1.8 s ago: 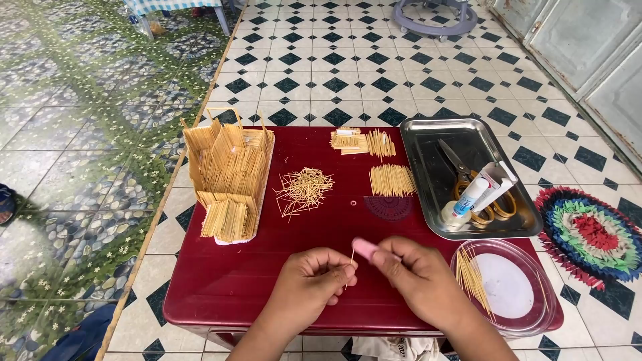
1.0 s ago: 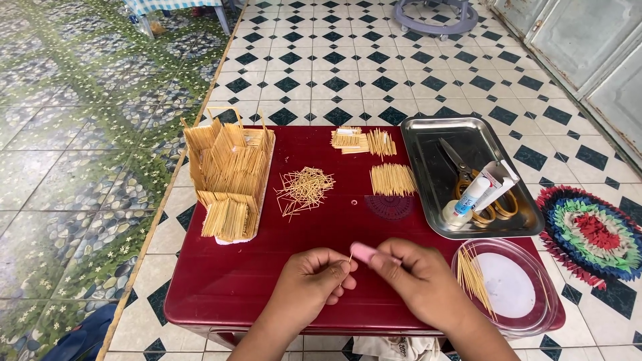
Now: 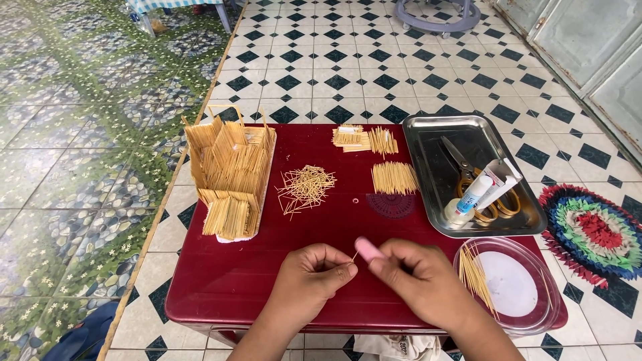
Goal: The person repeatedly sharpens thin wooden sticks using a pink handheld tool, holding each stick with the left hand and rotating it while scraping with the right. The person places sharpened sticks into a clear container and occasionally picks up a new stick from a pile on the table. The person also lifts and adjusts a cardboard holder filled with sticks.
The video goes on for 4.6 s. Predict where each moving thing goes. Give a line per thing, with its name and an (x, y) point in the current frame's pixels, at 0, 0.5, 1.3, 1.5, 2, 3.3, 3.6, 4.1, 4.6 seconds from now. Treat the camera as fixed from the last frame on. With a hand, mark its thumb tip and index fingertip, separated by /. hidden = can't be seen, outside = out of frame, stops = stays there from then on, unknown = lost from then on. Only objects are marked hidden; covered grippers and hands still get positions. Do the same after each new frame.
pink nail file: (368, 250) (383, 235) hidden hidden hidden hidden hidden hidden (397, 252)
thin wooden toothpick: (353, 259) (355, 255) (348, 259) (348, 261) (355, 269) (357, 268) (358, 267) (357, 267) (329, 247)
left hand: (355, 268)/(353, 268) (351, 261)/(351, 261) (353, 260)/(352, 264) (352, 260)/(353, 263) (359, 269)/(362, 273) (360, 272)/(363, 277) (366, 273)/(361, 277) (364, 270)/(361, 276) (331, 260)/(326, 263)
right hand: (371, 263)/(381, 280) (385, 243)/(381, 256) (353, 287)/(361, 276) (355, 301)/(357, 237) (354, 302)/(351, 245) (357, 298)/(354, 246) (357, 297)/(354, 245) (356, 298)/(354, 246) (390, 258)/(403, 237)

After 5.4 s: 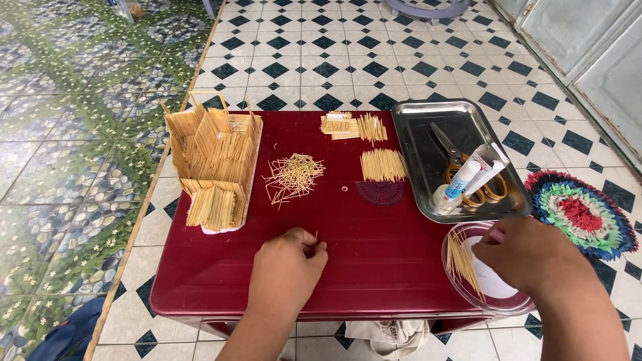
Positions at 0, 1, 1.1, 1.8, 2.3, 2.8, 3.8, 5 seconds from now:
pink nail file: hidden (486, 250) (486, 250) (483, 256) (487, 256) (486, 263) (372, 258) (378, 221)
thin wooden toothpick: hidden hidden hidden hidden hidden (479, 287) (352, 249) (352, 249)
left hand: (322, 246)/(317, 250) (322, 241)/(320, 246) (322, 240)/(320, 246) (319, 239)/(317, 242) (319, 240)/(318, 243) (320, 240)/(320, 245) (355, 255)/(357, 256) (349, 261)/(352, 263)
right hand: (490, 249)/(505, 257) (473, 263)/(481, 251) (471, 265)/(482, 250) (465, 275)/(481, 258) (462, 271)/(485, 274) (472, 281)/(482, 270) (359, 264)/(363, 265) (373, 228)/(382, 252)

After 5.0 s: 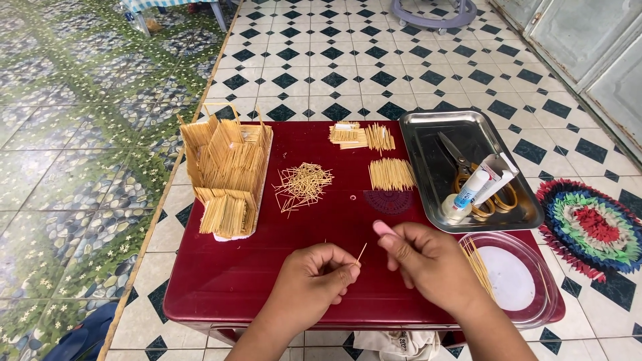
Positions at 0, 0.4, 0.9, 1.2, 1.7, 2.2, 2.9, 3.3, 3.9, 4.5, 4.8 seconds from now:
pink nail file: (385, 231) (383, 233) (367, 252) (381, 232) (362, 263) (366, 248) (373, 236) (377, 233) (359, 261) (388, 232) (376, 255)
left hand: (356, 270)/(359, 272) (351, 264)/(357, 271) (350, 265)/(358, 271) (353, 269)/(359, 274) (353, 269)/(353, 276) (347, 261)/(348, 265) (357, 272)/(359, 272) (352, 266)/(361, 273) (357, 269)/(357, 273) (352, 264)/(353, 267) (355, 263)/(357, 267)
right hand: (381, 237)/(389, 261) (379, 240)/(391, 264) (370, 258)/(374, 276) (385, 236)/(383, 258) (359, 267)/(366, 285) (367, 255)/(357, 267) (369, 242)/(371, 258) (373, 239)/(376, 257) (358, 264)/(356, 281) (382, 242)/(375, 242) (349, 296)/(349, 228)

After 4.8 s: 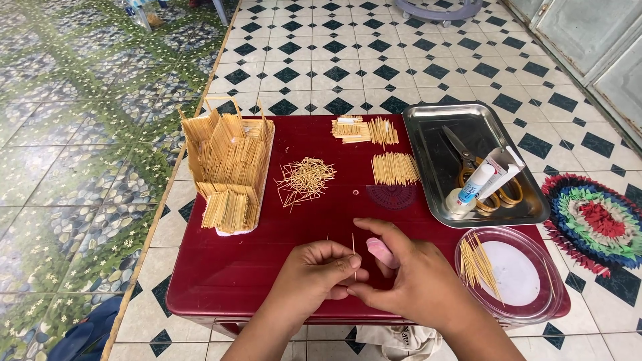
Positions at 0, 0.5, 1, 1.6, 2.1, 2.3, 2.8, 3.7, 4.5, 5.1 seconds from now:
right hand: (352, 292)/(353, 223) (358, 294)/(356, 239) stops

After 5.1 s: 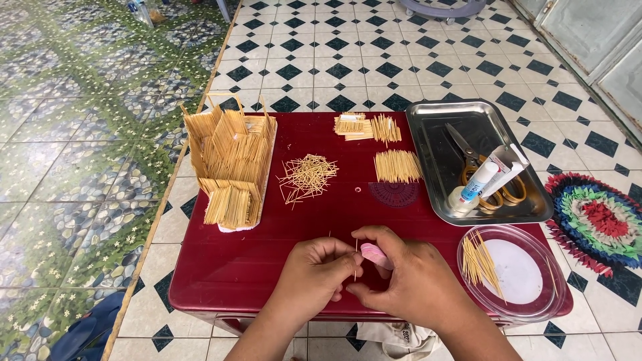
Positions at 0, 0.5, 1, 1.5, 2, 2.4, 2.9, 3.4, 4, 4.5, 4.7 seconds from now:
pink nail file: (374, 255) (375, 254) (375, 254) (384, 246) (371, 256) (372, 256) (372, 243) (384, 230) (370, 244) stops
thin wooden toothpick: (356, 260) (356, 258) (357, 258) (352, 253) (363, 264) (361, 261) (356, 258) (358, 253) (358, 254) (350, 243) (355, 243)
left hand: (361, 256)/(363, 262) (366, 259)/(360, 262) (366, 260)/(360, 263) (356, 253)/(358, 258) (372, 269)/(368, 269) (364, 264)/(367, 266) (354, 257)/(364, 262) (360, 257)/(366, 263) (361, 261)/(360, 267) (358, 251)/(356, 257) (359, 255)/(361, 259)
right hand: (358, 290)/(357, 237) (359, 287)/(358, 237) (359, 287)/(358, 236) (362, 280)/(365, 229) (372, 261)/(379, 278) (367, 259)/(362, 273) (365, 246)/(369, 263) (376, 232)/(387, 257) (365, 247)/(369, 264) (369, 256)/(359, 261) (367, 253)/(363, 266)

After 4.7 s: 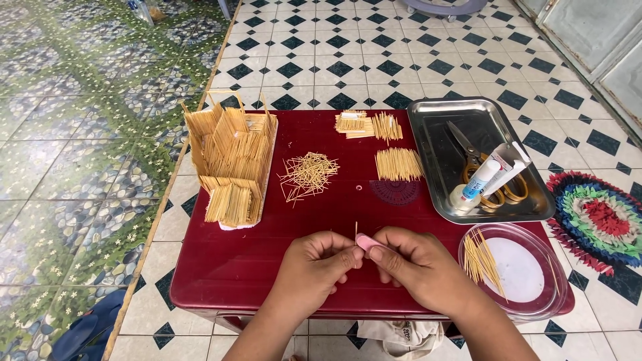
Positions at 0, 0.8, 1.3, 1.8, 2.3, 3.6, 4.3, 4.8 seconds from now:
pink nail file: (369, 244) (384, 227) (377, 240) (366, 252) (373, 237) (382, 254) stops
thin wooden toothpick: (356, 241) (360, 247) (359, 250) (362, 247) (358, 253) stops
right hand: (368, 250)/(364, 263) (380, 231)/(381, 248) (375, 248)/(373, 260) (366, 255)/(363, 270) (370, 243)/(367, 254) (356, 286)/(360, 231) stops

